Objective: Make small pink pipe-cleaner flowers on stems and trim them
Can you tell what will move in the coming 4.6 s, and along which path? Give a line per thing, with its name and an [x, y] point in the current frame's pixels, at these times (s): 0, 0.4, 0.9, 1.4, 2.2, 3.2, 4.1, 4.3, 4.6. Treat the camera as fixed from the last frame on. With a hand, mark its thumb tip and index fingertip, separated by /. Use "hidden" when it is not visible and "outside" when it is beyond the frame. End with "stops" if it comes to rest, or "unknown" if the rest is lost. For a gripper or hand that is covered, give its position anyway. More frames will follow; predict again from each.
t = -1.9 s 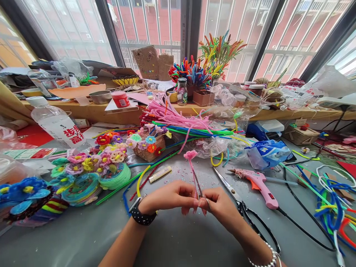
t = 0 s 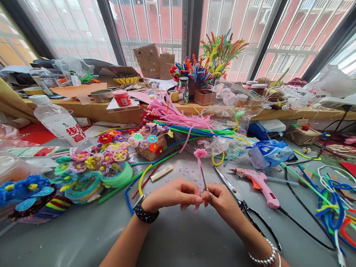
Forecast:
pink pipe-cleaner flower on a stem: [200, 168] [202, 163] [204, 161] [204, 165] [204, 164] [201, 164] [196, 163] [196, 165] [197, 167]
small metal scissors: [205, 185] [207, 180] [209, 177] [209, 177] [203, 185] [202, 186] [201, 184] [200, 184] [200, 187]
left hand: [203, 202]/[196, 211] [199, 188]/[193, 198] [201, 188]/[196, 199] [203, 193]/[202, 197] [203, 193]/[201, 200] [202, 192]/[198, 199] [202, 191]/[197, 198] [202, 193]/[196, 200] [202, 197]/[196, 205]
right hand: [204, 192]/[208, 206] [203, 186]/[208, 203] [206, 184]/[209, 200] [205, 185]/[209, 201] [201, 195]/[198, 206] [202, 196]/[196, 208] [198, 194]/[196, 204] [201, 196]/[200, 210] [202, 196]/[197, 211]

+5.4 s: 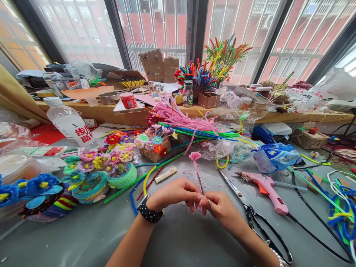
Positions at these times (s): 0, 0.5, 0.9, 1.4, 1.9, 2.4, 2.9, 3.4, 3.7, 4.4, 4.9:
pink pipe-cleaner flower on a stem: [196, 169] [199, 169] [199, 170] [197, 167] [198, 167] [200, 169] [200, 170] [201, 170] [203, 169] stops
left hand: [205, 199]/[201, 208] [206, 201]/[201, 210] [206, 201]/[201, 212] [204, 196]/[199, 204] [204, 188]/[197, 192] [206, 189]/[199, 194] [207, 192]/[200, 196] [207, 190]/[202, 196] stops
right hand: [200, 198]/[203, 217] [203, 199]/[203, 220] [205, 199]/[202, 219] [198, 193]/[200, 213] [194, 198]/[206, 211] [195, 202]/[212, 213] [196, 201]/[213, 212] [212, 200]/[204, 211] [211, 204]/[204, 214] [205, 203]/[202, 215] [208, 204]/[197, 212]

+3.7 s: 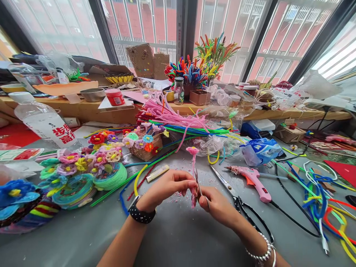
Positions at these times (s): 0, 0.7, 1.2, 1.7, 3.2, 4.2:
right hand: [201, 199]/[195, 209] [196, 199]/[193, 211] [198, 199]/[189, 209] [190, 197]/[196, 207] [194, 196]/[195, 207] [197, 193]/[196, 204]

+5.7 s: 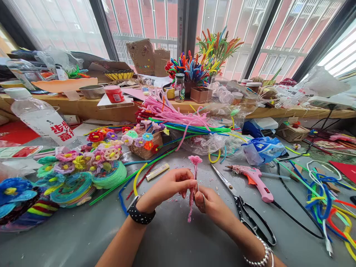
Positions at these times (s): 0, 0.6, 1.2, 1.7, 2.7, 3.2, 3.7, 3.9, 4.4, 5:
right hand: [196, 193]/[189, 204] [199, 191]/[196, 206] [207, 181]/[199, 208] [202, 187]/[198, 211] [195, 191]/[193, 203] [193, 191]/[192, 203] [195, 192]/[193, 202] [194, 190]/[192, 202] [196, 191]/[192, 203] [196, 193]/[193, 202]

